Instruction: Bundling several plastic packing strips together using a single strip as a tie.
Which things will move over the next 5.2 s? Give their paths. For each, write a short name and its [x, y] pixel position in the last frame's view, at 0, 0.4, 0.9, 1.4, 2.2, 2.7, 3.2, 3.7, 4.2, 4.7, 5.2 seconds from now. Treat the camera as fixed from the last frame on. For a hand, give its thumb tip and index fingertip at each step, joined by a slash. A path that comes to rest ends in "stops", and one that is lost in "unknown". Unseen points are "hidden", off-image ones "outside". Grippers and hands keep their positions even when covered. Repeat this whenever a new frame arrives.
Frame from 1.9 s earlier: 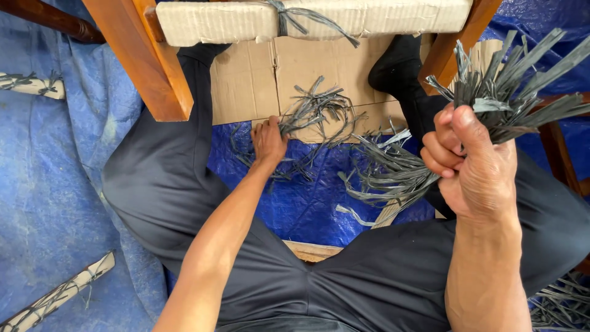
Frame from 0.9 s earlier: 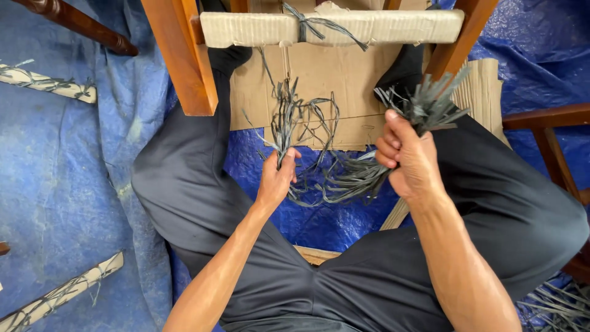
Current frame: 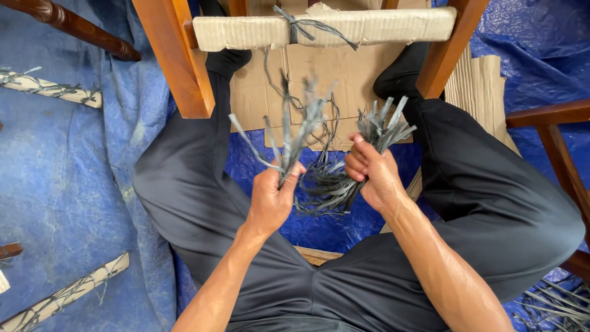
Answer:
large bundle of grey plastic strips: [362, 159] [354, 153] [364, 154] [360, 156] [383, 143] [375, 143] [383, 147] [395, 145] [381, 145] [435, 148] [450, 152]
tangled grey plastic strips: [315, 111] [315, 111] [315, 111] [315, 111] [315, 111] [315, 111] [315, 111] [323, 119] [345, 139] hidden hidden
left hand: [297, 166]/[298, 167] [330, 187]/[324, 182] [346, 196]/[331, 194] [305, 156]/[314, 166] [300, 90]/[288, 85] [293, 99]/[286, 91] [342, 179]/[348, 165] [313, 115]/[298, 106] [334, 149]/[341, 130] [334, 136]/[338, 129] [328, 172]/[325, 153]
right hand: [356, 141]/[360, 145] [355, 138]/[327, 132] [404, 129]/[350, 134] [345, 143]/[344, 134] [377, 129]/[374, 148] [373, 122]/[368, 142] [372, 129]/[367, 143] [388, 126]/[382, 148] [363, 134]/[359, 133] [423, 141]/[424, 154] [451, 131]/[450, 158]

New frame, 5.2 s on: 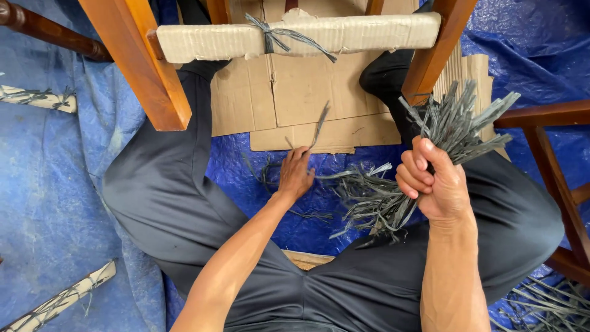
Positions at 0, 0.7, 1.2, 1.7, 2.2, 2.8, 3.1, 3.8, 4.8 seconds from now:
large bundle of grey plastic strips: [426, 161] [360, 167] [352, 160] [384, 151] [399, 152] [348, 162] [356, 154] [415, 151] [469, 181]
short grey plastic strip: [318, 127] [299, 149] [296, 182] hidden hidden hidden hidden hidden hidden
thin grey plastic strips: [265, 175] [265, 175] [265, 175] [265, 175] [245, 193] [208, 209] [282, 189] [311, 181] hidden
left hand: [312, 170]/[309, 151] [306, 160]/[306, 154] [319, 178]/[320, 173] [287, 171]/[282, 160] [270, 170]/[263, 165] [302, 147]/[308, 148] [335, 154]/[331, 151] [345, 160]/[343, 156] [346, 134]/[350, 131]
right hand: [428, 140]/[427, 167] [350, 139]/[353, 153] [341, 135]/[339, 151] [397, 119]/[388, 142] [413, 117]/[405, 142] [330, 146]/[329, 153] [341, 142]/[344, 152] [418, 132]/[415, 153] [509, 160]/[494, 192]

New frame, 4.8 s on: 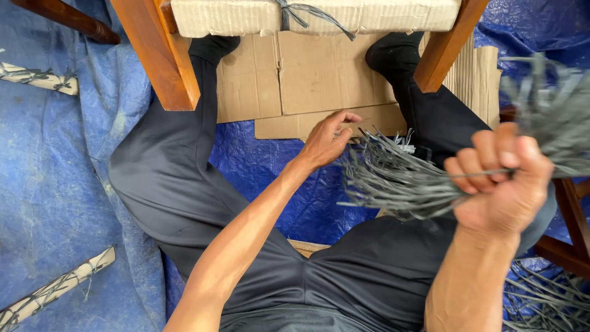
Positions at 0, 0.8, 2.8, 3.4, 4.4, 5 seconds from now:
large bundle of grey plastic strips: [484, 166] [527, 180] [434, 171] [293, 152] [294, 143] [269, 155]
single grey plastic strip: hidden [305, 174] [242, 132] [250, 145] hidden hidden
left hand: [355, 125]/[358, 123] [308, 178]/[305, 197] [214, 126]/[205, 141] [225, 115]/[233, 121] [282, 180]/[275, 114] [282, 165]/[281, 175]
right hand: [526, 144]/[509, 177] outside [459, 140]/[448, 169] [278, 134]/[277, 145] [284, 112]/[284, 132] [306, 117]/[297, 117]

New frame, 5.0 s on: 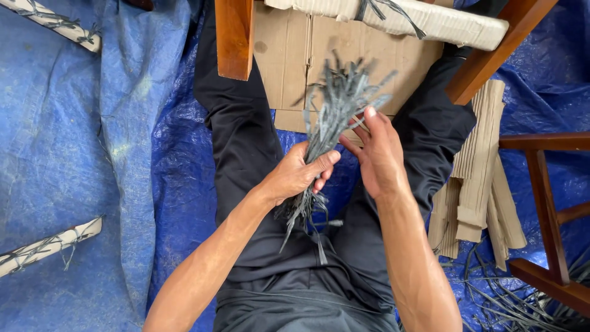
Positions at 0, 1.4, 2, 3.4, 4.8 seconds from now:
large bundle of grey plastic strips: [323, 143] [316, 147] [302, 140] [319, 148] [315, 152]
long grey plastic strip: hidden [352, 115] [413, 117] [331, 171] [332, 136]
left hand: [338, 154]/[330, 166] [328, 158]/[313, 151] [315, 143]/[307, 143] [323, 154]/[313, 151] [324, 157]/[328, 139]
right hand: [372, 110]/[356, 110] [358, 128]/[358, 137] [417, 121]/[406, 126] [332, 169]/[328, 166] [328, 147]/[336, 145]

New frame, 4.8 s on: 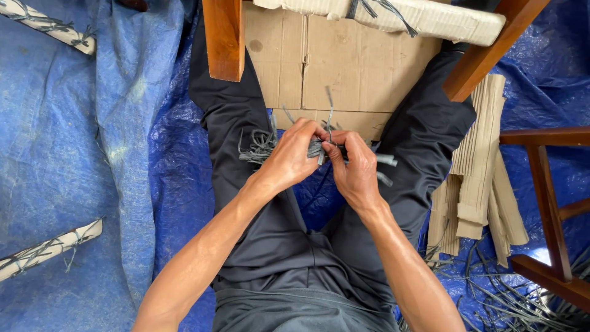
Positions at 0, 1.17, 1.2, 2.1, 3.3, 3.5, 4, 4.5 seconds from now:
large bundle of grey plastic strips: [312, 149] [258, 164] stops
long grey plastic strip: [328, 134] [273, 144] [273, 144] [271, 147] [274, 151] [268, 155] [261, 159] [264, 161]
left hand: [321, 154]/[324, 136] [265, 147]/[254, 123] [264, 146]/[253, 122] [267, 149]/[269, 146] [270, 153]/[263, 144] [265, 159]/[255, 160] [257, 163]/[258, 150] [261, 166]/[258, 162]
right hand: [324, 145]/[332, 142] [278, 147]/[277, 145] [279, 146]/[279, 143] [272, 150]/[278, 146] [271, 155]/[272, 160] [273, 151]/[268, 160] [267, 162]/[264, 160] [267, 165]/[268, 157]

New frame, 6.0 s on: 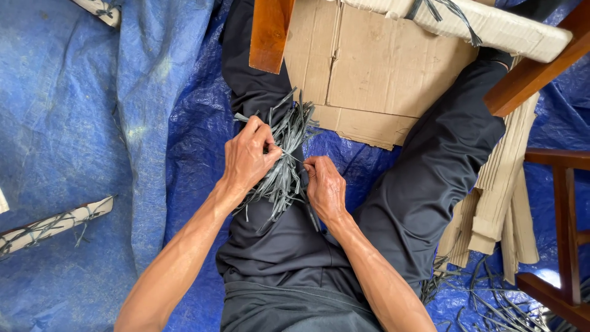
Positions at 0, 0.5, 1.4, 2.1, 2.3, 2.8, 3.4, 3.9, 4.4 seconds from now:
large bundle of grey plastic strips: [286, 159] [289, 157] [291, 158] [285, 164] stops
left hand: [274, 145]/[269, 144] [278, 151]/[276, 148] [277, 155]/[274, 150] [289, 158]/[282, 148] [292, 156]/[284, 146] [287, 160]/[283, 156] [289, 170]/[287, 164] [289, 166]/[285, 163] [287, 160]/[291, 153]
right hand: [308, 165]/[309, 164] [307, 169]/[306, 165] [307, 159]/[308, 157] [290, 156]/[290, 156] [291, 160]/[291, 156] [297, 155]/[292, 157] [300, 163]/[298, 166] [296, 167]/[297, 159] [297, 161]/[300, 155]

